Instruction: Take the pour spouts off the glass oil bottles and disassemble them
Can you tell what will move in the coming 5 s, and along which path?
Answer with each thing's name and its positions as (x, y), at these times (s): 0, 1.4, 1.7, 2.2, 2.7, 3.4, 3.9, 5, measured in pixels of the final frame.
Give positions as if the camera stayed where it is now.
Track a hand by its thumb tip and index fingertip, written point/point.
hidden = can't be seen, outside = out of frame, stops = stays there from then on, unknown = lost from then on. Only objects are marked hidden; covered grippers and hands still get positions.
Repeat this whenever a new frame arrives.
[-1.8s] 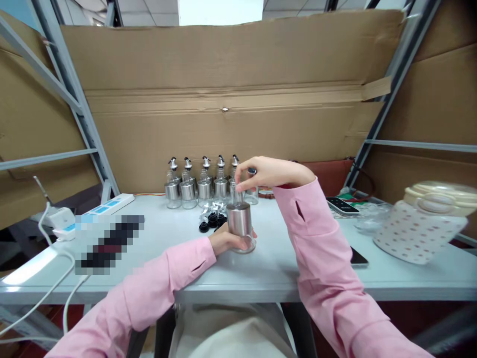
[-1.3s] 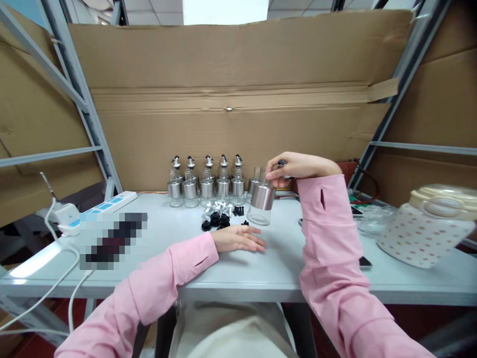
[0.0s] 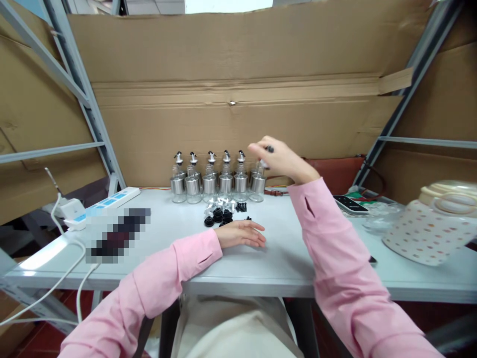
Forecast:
silver and black pour spout: (268, 150) (226, 203) (227, 203) (215, 198) stops
black spout lever: hidden (235, 199) (235, 197) (242, 188) (251, 207) (248, 206) hidden (248, 207)
left hand: (259, 239)/(264, 231) (240, 213)/(231, 208) (239, 211)/(227, 208) (213, 202)/(215, 199) stops
right hand: (248, 153)/(256, 163) (225, 204)/(233, 200) (231, 196)/(236, 202) (242, 189)/(242, 193) (256, 205)/(247, 204) (254, 207)/(246, 208) (243, 209)/(245, 211) (254, 205)/(244, 205)

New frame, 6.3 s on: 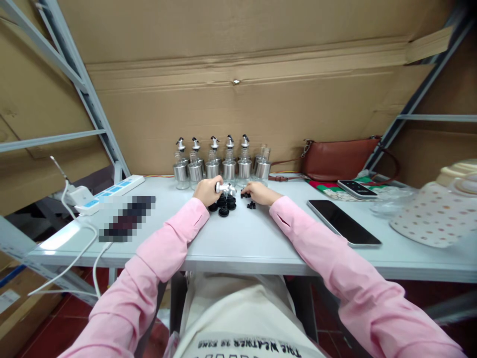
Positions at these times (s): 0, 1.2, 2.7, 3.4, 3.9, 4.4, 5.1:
small black spout cap: hidden (233, 188) (248, 207) stops
right hand: (249, 192)/(240, 193) (232, 185)/(241, 196) (254, 219)/(252, 216) (255, 195)/(261, 199) (254, 199)/(256, 202) (250, 201)/(256, 203) (246, 204)/(251, 205)

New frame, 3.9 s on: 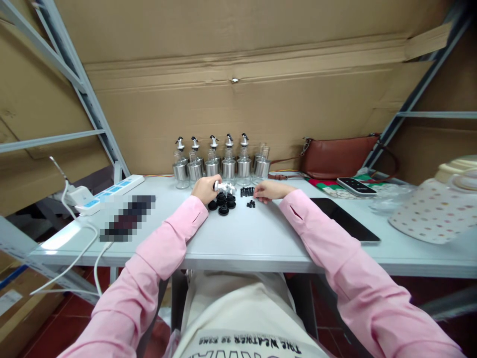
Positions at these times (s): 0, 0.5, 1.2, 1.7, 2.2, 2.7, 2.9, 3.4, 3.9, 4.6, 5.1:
silver and black pour spout: (219, 186) (219, 186) (219, 185) (219, 186) (222, 187) (233, 185) (229, 183) (233, 178) (235, 179) (224, 175) (225, 176)
left hand: (216, 189)/(220, 187) (216, 189)/(220, 187) (216, 189)/(220, 187) (216, 189)/(220, 187) (218, 188)/(223, 186) (234, 191)/(232, 182) (232, 186)/(226, 182) (232, 180)/(230, 176) (232, 181)/(228, 178) (220, 166)/(214, 180) (221, 167)/(214, 181)
right hand: (254, 198)/(256, 200) (250, 199)/(255, 202) (245, 202)/(251, 203) (244, 204)/(247, 203) (230, 186)/(232, 188) (237, 175)/(236, 178) (228, 187)/(231, 181) (238, 172)/(243, 186) (237, 167)/(242, 184) (229, 174)/(229, 184) (227, 181)/(228, 180)

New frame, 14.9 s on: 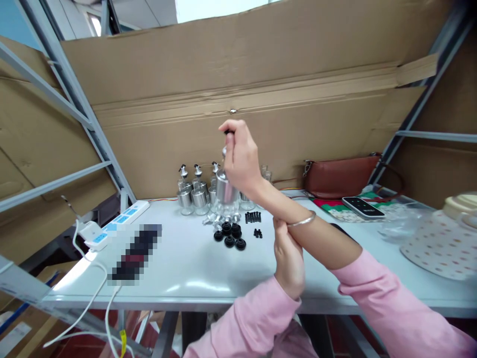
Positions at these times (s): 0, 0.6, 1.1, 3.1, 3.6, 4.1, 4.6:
glass oil bottle with steel sleeve: (226, 189) (224, 254) (223, 246) (229, 253) (234, 252) stops
silver and black pour spout: (227, 145) (225, 185) (224, 213) (232, 217) (238, 219) stops
left hand: (277, 220)/(292, 210) (289, 299)/(298, 276) (312, 338)/(301, 293) unknown
right hand: (230, 134)/(214, 124) (208, 212)/(193, 211) (219, 215)/(225, 197) (225, 225)/(228, 213) (232, 228)/(231, 220) (231, 224)/(230, 217) (233, 224)/(233, 213)

